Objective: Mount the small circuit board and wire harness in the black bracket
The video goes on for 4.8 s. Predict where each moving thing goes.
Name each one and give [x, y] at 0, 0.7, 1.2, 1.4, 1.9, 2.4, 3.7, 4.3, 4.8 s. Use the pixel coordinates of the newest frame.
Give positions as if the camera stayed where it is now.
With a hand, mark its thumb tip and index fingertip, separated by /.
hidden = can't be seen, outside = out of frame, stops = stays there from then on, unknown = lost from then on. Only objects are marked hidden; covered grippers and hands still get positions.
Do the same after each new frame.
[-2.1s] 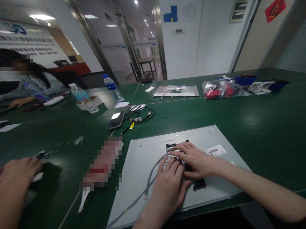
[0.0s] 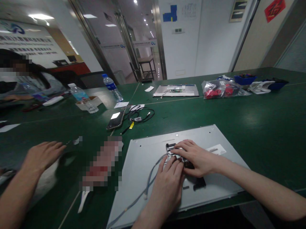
left hand: [184, 175]/[187, 168] [183, 175]/[188, 167] [186, 179]/[188, 168] [187, 179]/[188, 168] [188, 181]/[187, 168] [184, 177]/[186, 169] [183, 174]/[187, 164] stops
right hand: [185, 171]/[171, 154] [185, 173]/[172, 155] [185, 176]/[171, 154] [186, 178]/[171, 155] [185, 170]/[171, 154] [184, 170]/[176, 158] [180, 157]/[180, 158] [182, 154]/[181, 156] [183, 153]/[180, 156]

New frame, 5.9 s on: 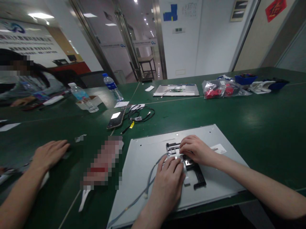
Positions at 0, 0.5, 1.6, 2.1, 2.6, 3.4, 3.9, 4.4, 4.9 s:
left hand: [183, 173]/[187, 166] [183, 174]/[186, 166] [183, 173]/[187, 165] [184, 173]/[187, 169] [184, 173]/[187, 170] [184, 174]/[188, 168] [186, 174]/[189, 171] [188, 177]/[189, 177] [189, 178]/[190, 180]

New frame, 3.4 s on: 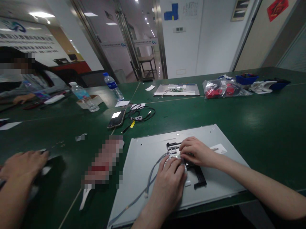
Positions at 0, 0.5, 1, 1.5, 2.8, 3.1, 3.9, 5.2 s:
left hand: [185, 174]/[188, 168] [186, 174]/[190, 170] [188, 176]/[189, 177] [189, 178]/[190, 179] [186, 175]/[186, 179] stops
right hand: [182, 157]/[182, 158] [181, 156]/[182, 159] [182, 157]/[183, 160] [181, 157]/[183, 159] [181, 160]/[181, 161] [181, 160]/[181, 163] [182, 161]/[182, 164] [186, 170]/[180, 162]

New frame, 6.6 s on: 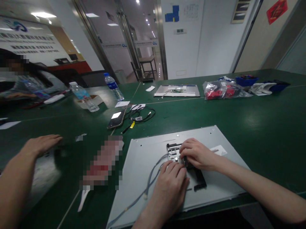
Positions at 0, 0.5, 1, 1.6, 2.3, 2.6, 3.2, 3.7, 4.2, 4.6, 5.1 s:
right hand: [188, 157]/[182, 161] [188, 159]/[182, 163] [187, 160]/[182, 164] [187, 159]/[181, 160] [188, 160]/[182, 164] [187, 159]/[181, 163] [187, 160]/[180, 163] [184, 162]/[184, 164] [183, 162]/[184, 165] [183, 161]/[181, 163] [182, 159]/[179, 160]

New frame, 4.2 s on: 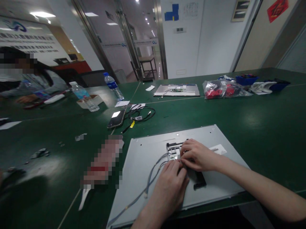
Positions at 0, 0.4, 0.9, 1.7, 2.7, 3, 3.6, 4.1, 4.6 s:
white flat ribbon cable: [183, 165] [184, 165] [184, 164] [183, 164] [184, 164] [183, 163] [184, 164] [183, 168] [183, 173]
left hand: [185, 179]/[188, 177] [186, 178]/[188, 177] [186, 179]/[188, 177] [186, 179]/[188, 177] [186, 179]/[188, 176] [186, 178]/[188, 176] [186, 179]/[188, 177] [183, 183]/[187, 181] [130, 218]/[123, 196]
right hand: [182, 162]/[184, 165] [182, 160]/[181, 162] [182, 158]/[179, 160] [181, 160]/[183, 163] [182, 159]/[183, 163] [182, 157]/[182, 160] [182, 154]/[180, 157] [182, 151]/[178, 151] [227, 174]/[230, 152]

